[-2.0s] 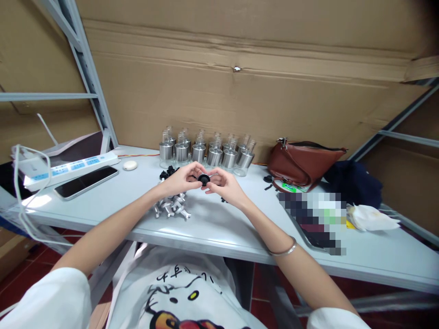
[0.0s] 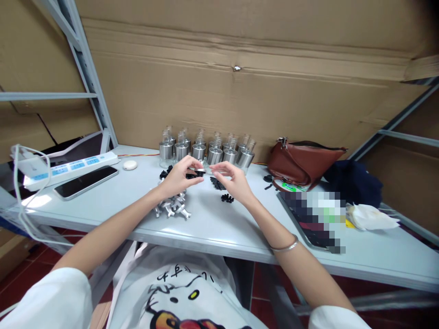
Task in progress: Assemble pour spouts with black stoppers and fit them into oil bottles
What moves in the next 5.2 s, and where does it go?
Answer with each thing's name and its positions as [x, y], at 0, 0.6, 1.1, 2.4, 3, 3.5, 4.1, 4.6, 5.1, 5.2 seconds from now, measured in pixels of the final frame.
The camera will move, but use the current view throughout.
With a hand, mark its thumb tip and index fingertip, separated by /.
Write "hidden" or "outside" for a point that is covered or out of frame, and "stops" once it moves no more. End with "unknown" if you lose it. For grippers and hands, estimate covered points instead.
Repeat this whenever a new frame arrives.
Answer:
white pour spout: [200, 170] [195, 171] [198, 173] [203, 179] [203, 176] [203, 175] [203, 177] [208, 178] [253, 152] [261, 143]
black round stopper: [199, 175] [194, 178] [196, 179] hidden hidden hidden hidden [205, 185] [238, 163] [244, 159]
black spout flip cap: hidden hidden hidden [207, 171] [207, 170] [207, 169] [205, 169] [211, 170] [260, 140] [267, 136]
left hand: [203, 179]/[202, 171] [192, 178]/[196, 172] [205, 184]/[200, 165] [206, 189]/[207, 168] [204, 184]/[207, 166] [205, 185]/[208, 165] [208, 189]/[207, 168] [209, 190]/[212, 162] [203, 174]/[205, 161] [203, 174]/[205, 162]
right hand: [215, 174]/[214, 171] [222, 185]/[223, 185] [221, 185]/[223, 188] [209, 178]/[213, 179] [210, 180]/[207, 175] [209, 181]/[206, 175] [212, 176]/[206, 174] [214, 175]/[205, 174] [255, 141]/[249, 150] [251, 139]/[257, 142]

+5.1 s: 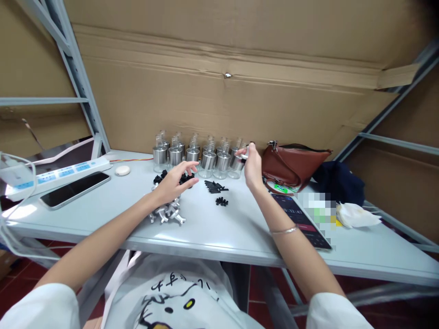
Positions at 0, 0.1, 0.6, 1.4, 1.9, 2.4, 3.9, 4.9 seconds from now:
white pour spout: [245, 155] [253, 146] [270, 138] [229, 162] [216, 170] [213, 174] [250, 138] [246, 146]
black round stopper: [230, 168] [236, 164] [265, 143] [226, 169] [213, 177] [211, 180] hidden [244, 150]
black spout flip cap: [251, 144] [258, 140] [279, 130] [253, 142] [225, 155] [221, 161] [255, 130] [249, 138]
steel-sleeved glass oil bottle: [237, 164] [238, 162] [246, 156] [206, 201] [206, 203] [205, 205] [245, 166] [238, 164]
left hand: [197, 179]/[199, 166] [197, 178]/[198, 166] [196, 179]/[196, 158] [214, 220]/[209, 191] [212, 222]/[212, 188] [212, 222]/[217, 179] [179, 157]/[182, 157] [176, 155]/[174, 153]
right hand: [247, 145]/[242, 154] [243, 143]/[249, 146] [251, 140]/[265, 138] [235, 149]/[227, 160] [220, 158]/[211, 168] [214, 166]/[207, 156] [239, 141]/[247, 123] [200, 176]/[197, 178]

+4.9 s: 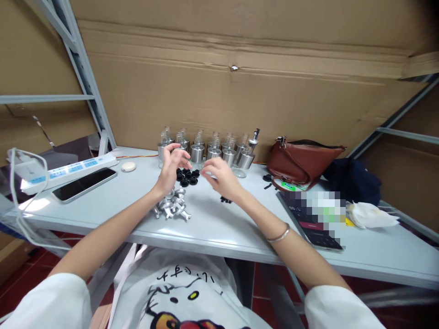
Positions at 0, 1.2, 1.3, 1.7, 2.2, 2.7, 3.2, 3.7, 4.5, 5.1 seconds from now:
white pour spout: [211, 175] [204, 180] [204, 183] [203, 187] [203, 188] [203, 189] [202, 188] [202, 186] [205, 185] [200, 180]
tiny black plug: hidden hidden hidden hidden hidden hidden [213, 187] [210, 199] [210, 199] [205, 198]
left hand: [180, 150]/[178, 148] [205, 183]/[206, 180] [205, 183]/[205, 181] [206, 186]/[204, 185] [206, 187]/[204, 186] [206, 187]/[204, 187] [206, 187]/[204, 187] [206, 184]/[204, 186] [204, 181]/[204, 182] [201, 179]/[199, 179]
right hand: [205, 172]/[201, 174] [207, 184]/[207, 178] [210, 184]/[210, 184] [220, 194]/[221, 195] [219, 194]/[219, 196] [220, 192]/[219, 193] [214, 187]/[214, 189] [209, 180]/[210, 182] [209, 174]/[210, 181] [210, 202]/[205, 198]

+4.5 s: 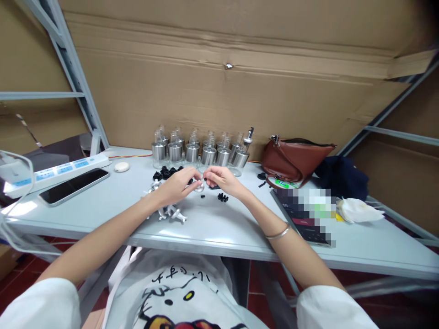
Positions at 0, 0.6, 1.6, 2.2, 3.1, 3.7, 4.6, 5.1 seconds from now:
white pour spout: [200, 185] [194, 180] [196, 184] [195, 184] [196, 184] [196, 183] [209, 170] [204, 166]
left hand: [199, 180]/[198, 182] [195, 178]/[193, 179] [196, 181]/[194, 182] [196, 182]/[194, 182] [198, 181]/[197, 182] [197, 180]/[196, 181] [153, 165]/[153, 167] [153, 171]/[154, 174]
right hand: [203, 174]/[205, 181] [205, 202]/[200, 197] [217, 194]/[212, 197] [216, 191]/[214, 195] [205, 180]/[203, 180] [201, 182]/[201, 183] [214, 165]/[209, 163] [211, 169]/[209, 169]

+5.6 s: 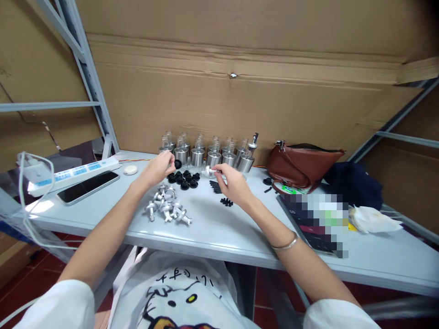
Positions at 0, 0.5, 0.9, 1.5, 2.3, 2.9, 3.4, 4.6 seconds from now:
white pour spout: [211, 171] [213, 172] [207, 176] [206, 178] [206, 178] hidden hidden [202, 179]
black round stopper: [178, 164] [196, 173] [199, 176] [200, 177] [200, 178] [202, 174] [204, 174] [202, 184]
left hand: [171, 165]/[171, 166] [186, 172]/[189, 172] [189, 174]/[191, 175] [189, 176]/[192, 176] [190, 176]/[194, 179] [195, 172]/[196, 173] [202, 174]/[201, 171] [198, 189]/[197, 183]
right hand: [217, 174]/[212, 173] [215, 172]/[219, 171] [213, 175]/[216, 174] [211, 179]/[213, 177] [210, 180]/[212, 178] [209, 176]/[207, 174] [207, 177]/[206, 172] [207, 190]/[206, 183]

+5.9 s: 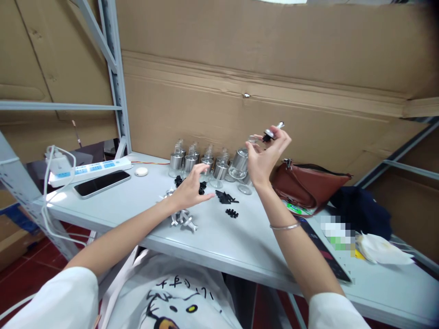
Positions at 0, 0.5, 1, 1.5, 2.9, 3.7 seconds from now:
white pour spout: [273, 132] [255, 158] [244, 159] [244, 164] [230, 145] [246, 171]
black round stopper: [268, 138] [252, 163] [239, 162] [240, 170] [225, 152] [239, 172]
steel-sleeved glass oil bottle: [240, 163] [218, 191] [217, 191] [219, 194] [208, 170] [215, 180]
black spout flip cap: hidden hidden hidden hidden [235, 195] [254, 172]
left hand: [213, 194]/[211, 168] [208, 218]/[228, 194] [206, 217]/[227, 195] [209, 223]/[230, 199] [201, 191]/[218, 174] [196, 191]/[223, 189]
right hand: [247, 145]/[268, 128] [232, 170]/[257, 151] [229, 174]/[240, 157] [231, 179]/[241, 163] [238, 196]/[232, 196] [250, 167]/[249, 164]

